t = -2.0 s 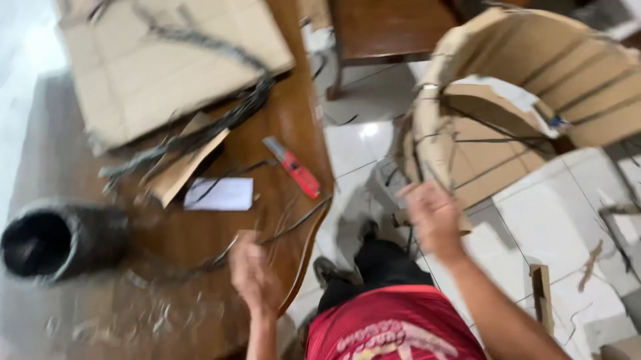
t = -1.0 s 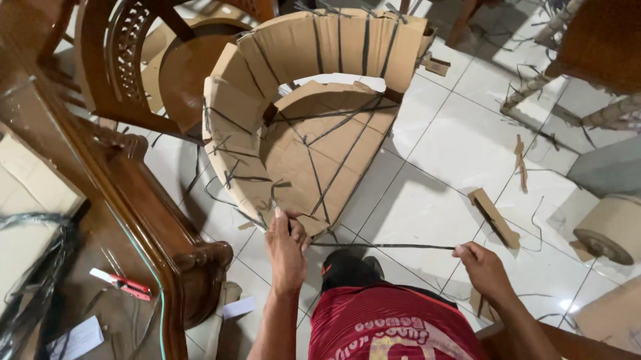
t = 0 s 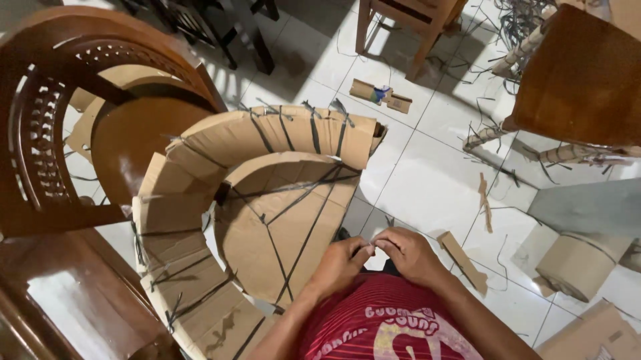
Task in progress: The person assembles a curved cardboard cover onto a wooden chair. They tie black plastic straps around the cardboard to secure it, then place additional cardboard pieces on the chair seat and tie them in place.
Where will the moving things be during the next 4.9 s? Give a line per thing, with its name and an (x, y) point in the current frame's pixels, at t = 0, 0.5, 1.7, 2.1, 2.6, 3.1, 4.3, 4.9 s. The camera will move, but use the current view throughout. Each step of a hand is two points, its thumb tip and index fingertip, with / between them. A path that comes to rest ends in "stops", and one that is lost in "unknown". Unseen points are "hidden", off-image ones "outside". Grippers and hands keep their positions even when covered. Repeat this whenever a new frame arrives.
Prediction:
black plastic strap: (373, 244) (421, 182) (298, 90) (246, 1) (239, 16) (238, 174) hidden (167, 87)
left hand: (371, 251)/(370, 254) (417, 193)/(417, 191) (284, 96)/(281, 94) (249, 7)/(254, 12) (233, 30)/(234, 38) (235, 175)/(241, 177) (220, 165)/(234, 168) (182, 133)/(198, 138)
right hand: (379, 243)/(375, 245) (431, 168)/(434, 176) (309, 80)/(332, 89) outside outside (231, 32)/(239, 36) (221, 137)/(217, 148) (172, 75)/(178, 83)

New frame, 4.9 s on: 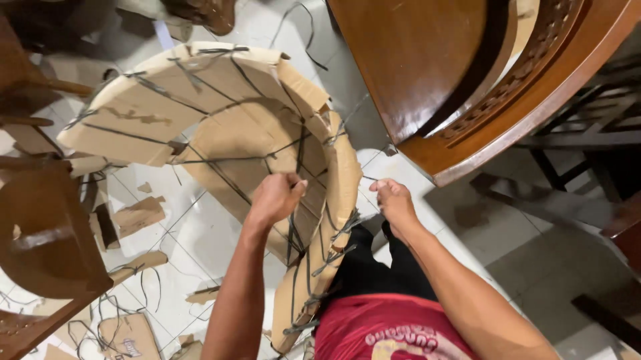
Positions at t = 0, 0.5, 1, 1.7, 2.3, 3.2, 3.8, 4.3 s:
black plastic strap: (367, 179) (359, 185) (361, 192) (353, 188) (342, 179) (351, 191) (350, 183) (345, 185)
left hand: (305, 186)/(304, 191) (304, 180)/(313, 174) (358, 206)/(359, 196) (346, 190)/(344, 194) (348, 185)/(346, 194) (348, 204)/(344, 201) (341, 190)/(340, 197) (314, 195)/(315, 207)
right hand: (379, 186)/(370, 189) (388, 188)/(379, 194) (369, 196)/(366, 205) (365, 192)/(357, 188) (352, 193)/(346, 174) (353, 189)/(355, 190) (357, 180)/(363, 179) (379, 178)/(385, 186)

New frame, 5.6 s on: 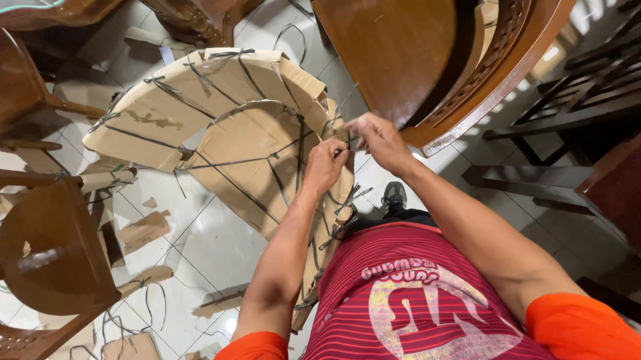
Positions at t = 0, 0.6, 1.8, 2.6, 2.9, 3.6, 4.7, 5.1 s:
black plastic strap: (349, 143) (339, 142) (333, 145) (339, 147) stops
left hand: (347, 154)/(347, 152) (340, 145)/(339, 145) (336, 152)/(326, 138) (333, 151)/(337, 150) (344, 155)/(337, 153) (338, 157)/(333, 161) (333, 155)/(332, 152) (332, 150)/(335, 152)
right hand: (358, 121)/(349, 126) (347, 144)/(347, 148) (340, 146)/(343, 148) (344, 148)/(341, 152) (343, 149)/(342, 152) (345, 146)/(352, 150) (351, 143)/(357, 154) (351, 143)/(356, 155)

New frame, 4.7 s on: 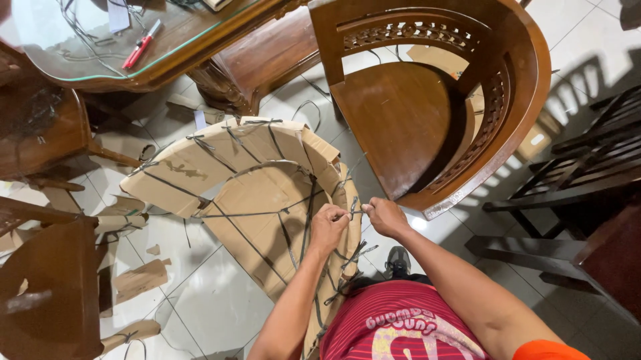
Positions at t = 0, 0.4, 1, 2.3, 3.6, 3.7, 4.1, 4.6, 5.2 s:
cardboard-wrapped curved wooden chair: (267, 205) (267, 205) (267, 205) (267, 205) (274, 210) (274, 211) (271, 218) (270, 218) (271, 225)
black plastic strap: (357, 211) (356, 211) (357, 212) (357, 216) (357, 211) (356, 211) (358, 211) (356, 196) (352, 202)
left hand: (349, 218)/(348, 215) (348, 213)/(351, 215) (346, 211)/(348, 211) (346, 218)/(349, 222) (363, 256)/(346, 237) (363, 254)/(346, 236) (370, 247)/(350, 234) (364, 302)/(332, 276) (340, 311)/(327, 293)
right hand: (365, 207)/(370, 217) (365, 207)/(369, 217) (367, 209)/(369, 218) (369, 195)/(365, 201) (455, 280)/(453, 283) (456, 281)/(452, 284) (461, 297)/(458, 298) (444, 313)/(444, 316) (456, 354)/(453, 358)

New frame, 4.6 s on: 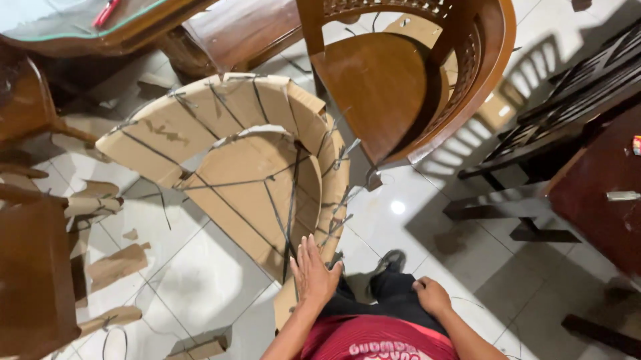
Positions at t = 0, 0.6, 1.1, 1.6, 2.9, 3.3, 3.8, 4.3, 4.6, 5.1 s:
cardboard-wrapped curved wooden chair: (250, 178) (253, 189) (266, 190) (260, 195) (229, 177) (229, 166) (236, 153) (246, 148) (251, 150) (237, 168)
black plastic strap: (340, 160) (334, 165) (338, 168) (342, 169) (340, 155) (340, 158) (330, 157) (327, 161) (324, 162) (318, 199)
left hand: (339, 265)/(309, 238) (314, 273)/(303, 255) (316, 278)/(306, 263) (327, 276)/(302, 257) (154, 276)/(161, 280) (90, 129)/(88, 124) (144, 67)/(157, 83) (175, 66)/(181, 85) (179, 71)/(182, 88) (122, 87)/(131, 104)
right hand: (416, 284)/(416, 288) (424, 323)/(422, 328) (455, 348)/(450, 351) (438, 320)/(433, 324) (341, 232)/(328, 237) (333, 236)/(326, 239) (330, 235)/(324, 245) (328, 222)/(319, 231) (316, 220)/(315, 225) (315, 271)/(303, 275)

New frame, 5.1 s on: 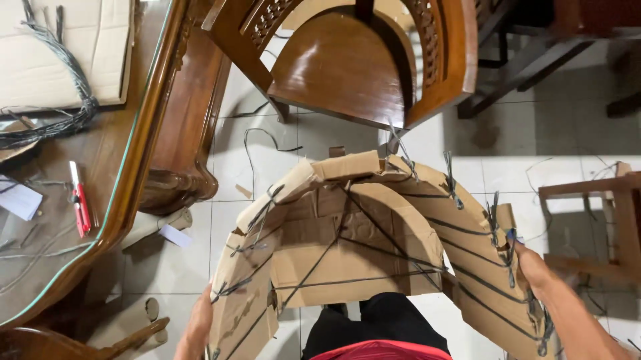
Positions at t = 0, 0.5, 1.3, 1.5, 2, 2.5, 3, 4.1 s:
cardboard-wrapped curved wooden chair: (361, 238) (399, 300) outside outside outside outside outside (389, 325)
black plastic strap: (450, 185) (533, 248) (539, 321) (536, 322) (532, 336) (513, 312) (499, 288) (472, 240)
left hand: (209, 284)/(223, 290) outside/(238, 356) outside outside outside outside outside (243, 337)/(256, 335)
right hand: (509, 240)/(497, 256) (589, 340)/(580, 358) outside outside outside outside (559, 340)/(550, 356) (536, 297)/(526, 303)

